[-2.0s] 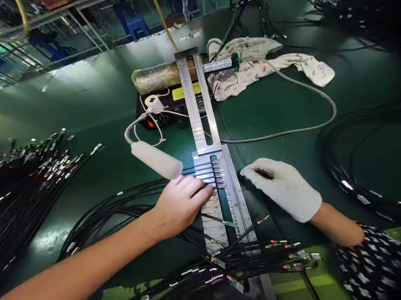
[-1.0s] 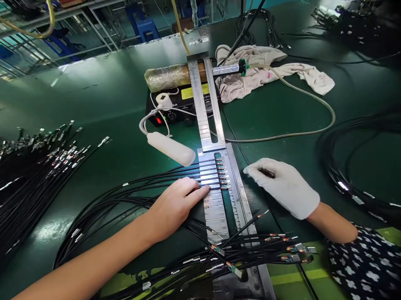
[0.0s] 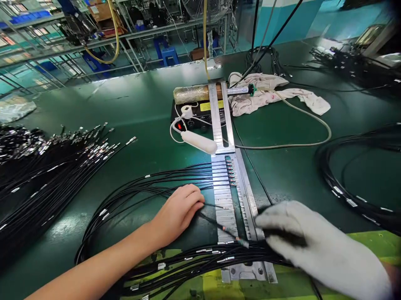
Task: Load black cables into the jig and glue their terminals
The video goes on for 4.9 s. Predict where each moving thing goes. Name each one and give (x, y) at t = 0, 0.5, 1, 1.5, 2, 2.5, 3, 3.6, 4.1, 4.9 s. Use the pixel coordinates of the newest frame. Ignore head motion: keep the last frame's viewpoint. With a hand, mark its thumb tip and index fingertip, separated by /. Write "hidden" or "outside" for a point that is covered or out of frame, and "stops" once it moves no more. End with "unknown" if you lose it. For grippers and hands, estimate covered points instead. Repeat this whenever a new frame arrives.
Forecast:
bundle of black cables: (182, 262) (196, 256) stops
black cable with terminal: (207, 204) (218, 187) (222, 186) (222, 187) (221, 188) (225, 188) (221, 187) (221, 187) hidden hidden
black cable with terminal: (210, 220) (210, 220) (210, 220) (210, 220) (210, 220) (210, 220) (213, 219) (220, 193) (221, 194) (226, 192)
left hand: (201, 202)/(205, 208) (208, 186)/(218, 188) (210, 184)/(221, 185) (212, 191)/(221, 189) (212, 202)/(224, 188) (224, 192)/(236, 186) (211, 212)/(214, 217) (210, 192)/(221, 191) (207, 198)/(221, 192) (224, 193)/(237, 191)
right hand: (269, 235)/(256, 226) (257, 175)/(251, 177) stops

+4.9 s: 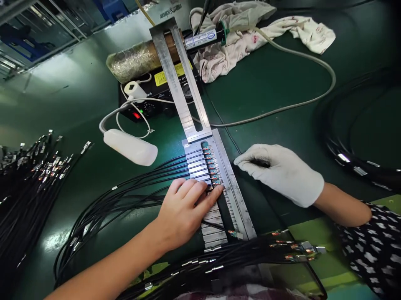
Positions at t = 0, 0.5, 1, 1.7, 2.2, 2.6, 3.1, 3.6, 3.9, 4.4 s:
bundle of black cables: (182, 272) (182, 272) (182, 272) (182, 272) (182, 272) (181, 268) (180, 263) (120, 263) (117, 256) (107, 252)
black cable with terminal: (212, 225) (204, 219) (202, 200) (204, 200) (202, 202) (202, 202) hidden hidden hidden hidden
left hand: (201, 197)/(218, 189) (191, 227)/(201, 226) (178, 214)/(197, 202) (188, 214)/(201, 203) (217, 240)/(219, 232) unknown
right hand: (243, 164)/(236, 168) (243, 165)/(238, 169) (242, 166)/(236, 169) (241, 165)/(235, 168) (238, 174)/(229, 169) (233, 195)/(227, 187) (275, 233)/(244, 213) (215, 247)/(197, 219) (231, 204)/(224, 185) (233, 154)/(228, 150)

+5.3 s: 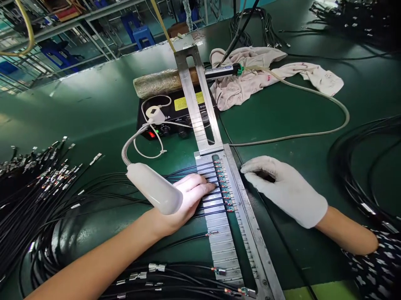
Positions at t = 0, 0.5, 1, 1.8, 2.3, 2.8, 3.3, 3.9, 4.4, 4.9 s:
black cable with terminal: (191, 237) (191, 237) (196, 230) (215, 217) (215, 217) (212, 219) (215, 224) (212, 219) (213, 223) hidden
black cable with terminal: hidden hidden hidden hidden (204, 270) (204, 270) (204, 270) (204, 270) (198, 263) (216, 229)
left hand: (203, 194)/(216, 187) (199, 197)/(212, 189) (187, 243)/(196, 244) (205, 229)/(220, 223) (200, 239)/(215, 224) (204, 238)/(210, 226) (203, 245)/(214, 230) (194, 235)/(213, 223) (185, 264)/(188, 271) (207, 238)/(224, 235)
right hand: (249, 175)/(243, 175) (247, 174)/(242, 175) (260, 194)/(254, 192) (257, 192)/(250, 192) (258, 193)/(252, 193) (262, 201)/(254, 199) (260, 199)/(254, 200) (259, 199)/(253, 200) (266, 210)/(259, 208) (264, 208)/(258, 208)

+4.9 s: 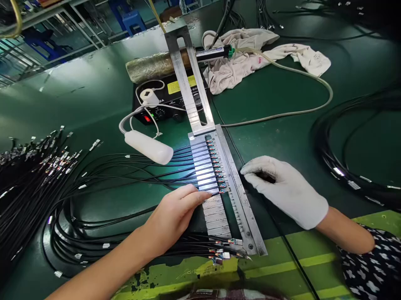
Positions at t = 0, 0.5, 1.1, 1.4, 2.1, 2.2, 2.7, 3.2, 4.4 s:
black cable with terminal: hidden hidden hidden hidden (188, 236) (188, 239) (193, 211) (205, 201) (207, 201)
left hand: (198, 201)/(213, 199) (199, 199)/(213, 197) (199, 205)/(218, 194) (208, 198)/(217, 189) (178, 244)/(184, 247) (176, 245)/(179, 249) (181, 222)/(185, 218) (187, 211)/(203, 206) (196, 204)/(210, 201)
right hand: (249, 176)/(243, 177) (249, 176)/(242, 177) (247, 174)/(240, 177) (248, 176)/(243, 178) (251, 185)/(247, 185) (251, 185)/(247, 185) (252, 184)/(246, 184) stops

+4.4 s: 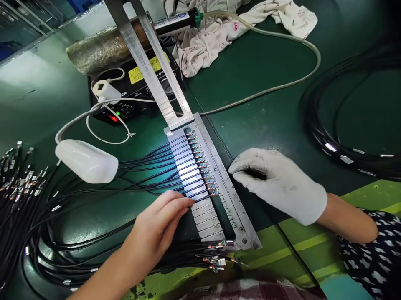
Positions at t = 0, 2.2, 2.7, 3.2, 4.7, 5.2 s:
right hand: (239, 173)/(231, 177) (230, 181)/(230, 181) (233, 180)/(232, 178) (236, 177)/(233, 179) stops

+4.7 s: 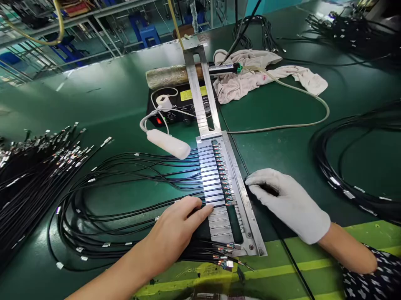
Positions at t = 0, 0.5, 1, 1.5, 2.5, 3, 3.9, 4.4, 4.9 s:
black cable with terminal: (213, 207) (214, 205) (219, 202) (204, 201) hidden hidden hidden hidden hidden
black cable with terminal: hidden hidden hidden (199, 236) (211, 204) (209, 205) (214, 202) (210, 204) (210, 204)
black cable with terminal: hidden hidden hidden hidden hidden hidden hidden (208, 252) (201, 257)
left hand: (195, 215)/(214, 208) (199, 211)/(216, 206) (219, 208)/(230, 203) (190, 239)/(197, 244) (194, 214)/(209, 205) (193, 225)/(209, 214) (219, 208)/(230, 200) (199, 249)/(208, 245) (194, 253)/(195, 263)
right hand: (254, 187)/(247, 186) (254, 186)/(248, 188) (255, 186)/(249, 188) (263, 239)/(250, 223) (251, 188)/(243, 188) stops

